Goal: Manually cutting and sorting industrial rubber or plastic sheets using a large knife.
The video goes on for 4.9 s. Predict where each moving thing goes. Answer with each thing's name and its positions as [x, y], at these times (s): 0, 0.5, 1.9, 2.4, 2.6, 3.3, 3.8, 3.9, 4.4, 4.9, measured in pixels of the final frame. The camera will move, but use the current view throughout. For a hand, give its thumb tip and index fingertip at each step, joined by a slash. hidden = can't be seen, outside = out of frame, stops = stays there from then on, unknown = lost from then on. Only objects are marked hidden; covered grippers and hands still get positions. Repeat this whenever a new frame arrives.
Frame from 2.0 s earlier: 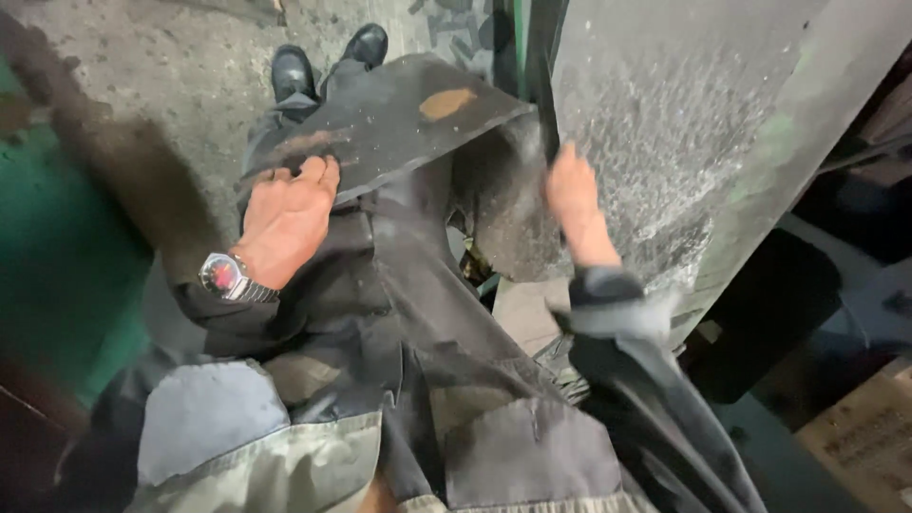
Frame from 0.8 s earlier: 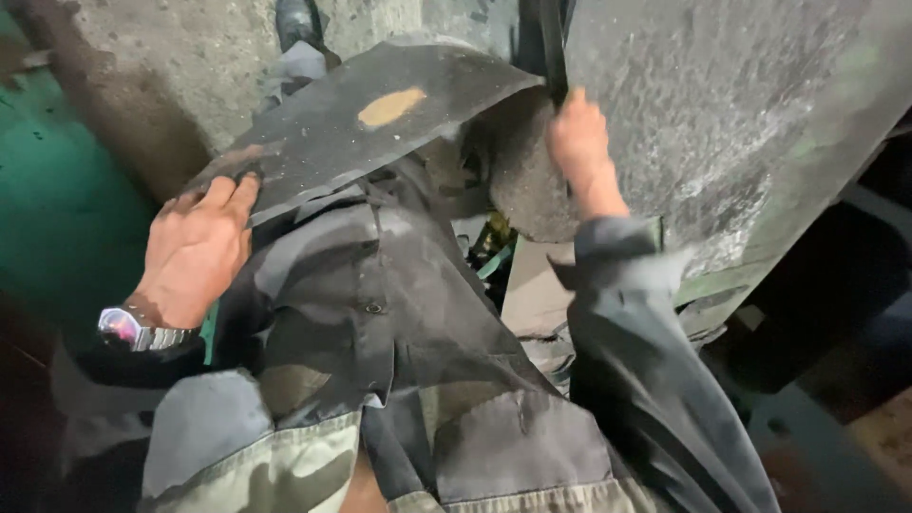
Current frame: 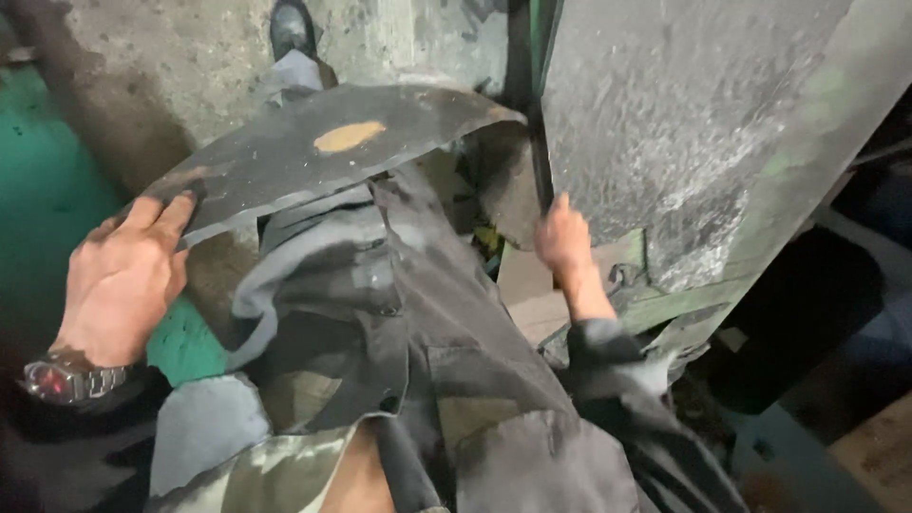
cleaver with black handle: [542, 164] [542, 121] [548, 231] [531, 206] [520, 216] [506, 303] [574, 294] [598, 308] [612, 334] [612, 334]
long dark rubber strip: [363, 134] [344, 148] hidden hidden hidden [263, 206] [179, 205] [191, 181] [428, 270] [685, 216]
left hand: [181, 256]/[186, 198] [138, 268]/[148, 217] unknown
right hand: [545, 214]/[561, 198] [550, 182]/[561, 170] [561, 273]/[568, 266] [543, 251]/[548, 244] [537, 260]/[543, 248] [503, 343]/[514, 340] [546, 317]/[559, 318] [566, 317]/[587, 329] [415, 300]/[440, 239] [544, 274]/[537, 245]

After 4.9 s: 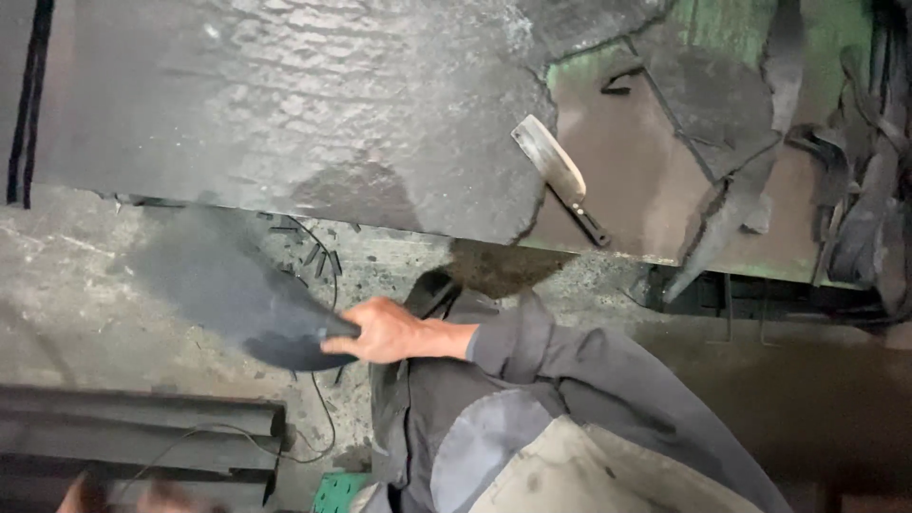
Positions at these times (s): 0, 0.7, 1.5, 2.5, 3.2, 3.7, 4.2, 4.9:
long dark rubber strip: [242, 292] [434, 179] [389, 62] [372, 125] stops
left hand: [184, 468]/[143, 452] [331, 292]/[292, 259] [329, 262]/[320, 253] [304, 279]/[283, 277] [255, 286]/[211, 267] [258, 306]/[230, 277] [276, 296]/[233, 274] [312, 276]/[305, 273]
right hand: [330, 358]/[331, 344] [308, 184]/[331, 153] outside [435, 231]/[444, 222] [231, 172]/[206, 184] [236, 172]/[214, 187] [228, 174]/[214, 180] [547, 193]/[576, 171]

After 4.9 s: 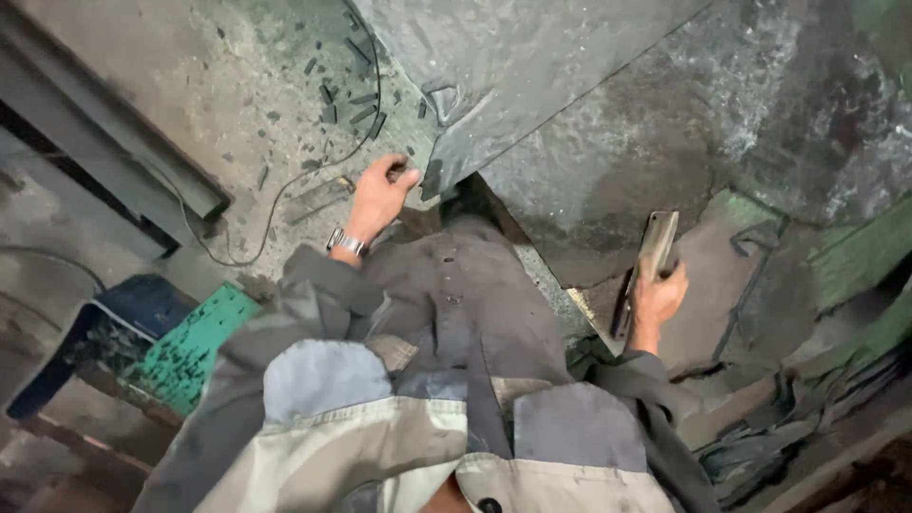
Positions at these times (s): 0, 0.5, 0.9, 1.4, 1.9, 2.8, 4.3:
cleaver with black handle: [650, 259] [634, 246] [555, 229] [407, 196] [404, 185] [387, 159] [622, 175]
small triangular rubber offcut: hidden hidden hidden hidden hidden [343, 200] [795, 364]
left hand: [415, 176]/[404, 163] [427, 148]/[416, 142] [430, 207]/[423, 196] [379, 195]/[376, 179] [372, 199]/[366, 184] [354, 203]/[347, 191] [736, 325]/[753, 279]
right hand: [643, 259]/[675, 260] [599, 288]/[639, 273] unknown

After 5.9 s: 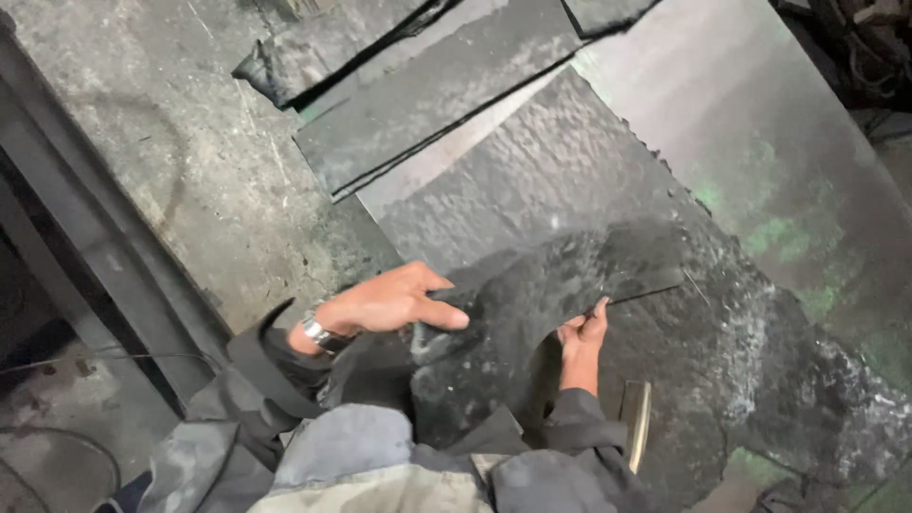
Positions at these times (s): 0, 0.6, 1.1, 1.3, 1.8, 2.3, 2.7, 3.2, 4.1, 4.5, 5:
long dark rubber strip: [549, 292] [465, 248] [471, 187] [503, 129] outside outside outside outside outside stops
left hand: [461, 320]/[448, 320] [331, 213]/[327, 210] unknown
right hand: [608, 292]/[583, 279] [589, 243]/[597, 240] [595, 150]/[606, 155] [626, 69]/[639, 76] outside outside outside outside [573, 82]/[593, 66] [496, 215]/[507, 222] [449, 346]/[452, 359]

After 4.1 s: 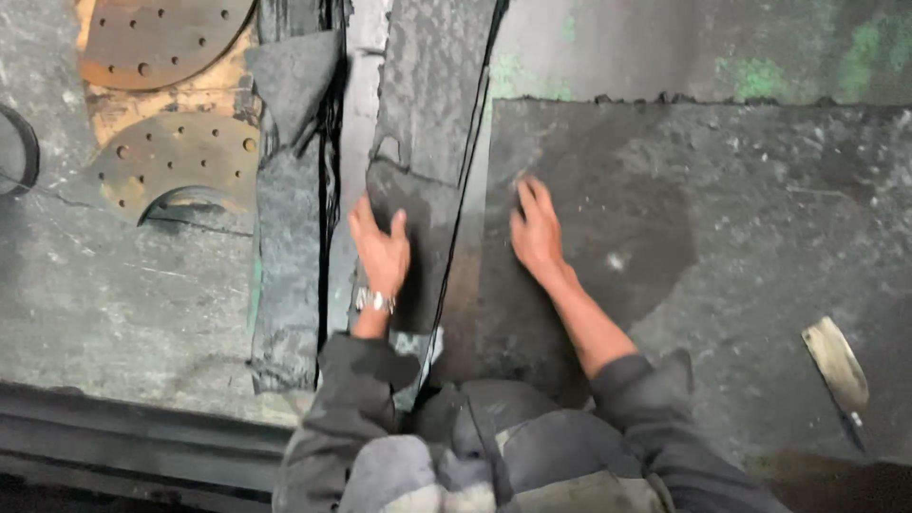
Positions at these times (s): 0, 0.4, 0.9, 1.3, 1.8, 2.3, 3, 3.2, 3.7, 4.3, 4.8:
large textured rubber sheet: [727, 256] [727, 256] [727, 256] [727, 256] [722, 267] [777, 244] [754, 242] [731, 253] [728, 236] [701, 238] [730, 240]
left hand: [402, 213]/[364, 193] [441, 380]/[433, 360] [430, 400]/[433, 390] [513, 393]/[512, 390] [564, 359]/[571, 363] [577, 356]/[570, 356] [621, 343]/[600, 336] [622, 341]/[603, 331] [616, 338]/[625, 360] [633, 354]/[612, 339] [614, 333]/[616, 328]
right hand: [518, 211]/[523, 181] [551, 381]/[562, 369] [594, 479]/[603, 474] [687, 506]/[679, 499] [841, 456]/[812, 443] [864, 424]/[848, 417] [883, 404]/[863, 393] [906, 394]/[889, 388] outside outside/[893, 365] outside/[906, 384]

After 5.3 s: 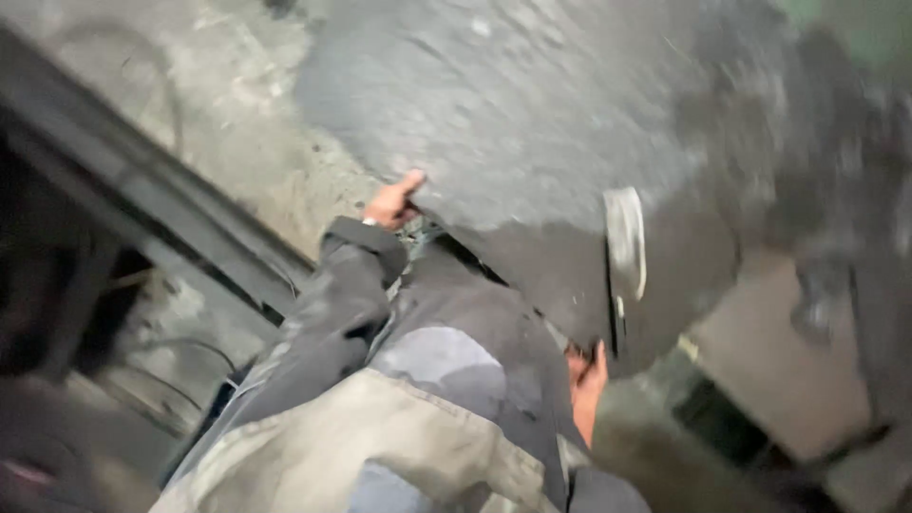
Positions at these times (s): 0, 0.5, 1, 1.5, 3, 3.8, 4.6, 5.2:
cleaver with black handle: [624, 256] [624, 256] [624, 256] [624, 256] [613, 248] [424, 197] [399, 172] [387, 177]
large textured rubber sheet: [556, 128] [531, 115] [539, 134] [524, 105] [540, 122] [551, 160] [559, 159] [557, 166]
left hand: [419, 187]/[420, 196] [401, 202]/[397, 230] [399, 213]/[398, 236] [412, 181]/[428, 184] [373, 235]/[377, 240] [363, 174]/[342, 159] [398, 198]/[389, 174] [400, 198]/[392, 193]
right hand: [603, 345]/[583, 334] [602, 337]/[588, 327] [598, 354]/[603, 338] [623, 317]/[611, 318] [595, 299]/[628, 266] [435, 236]/[428, 203] [407, 203]/[399, 168] [393, 207]/[398, 194]

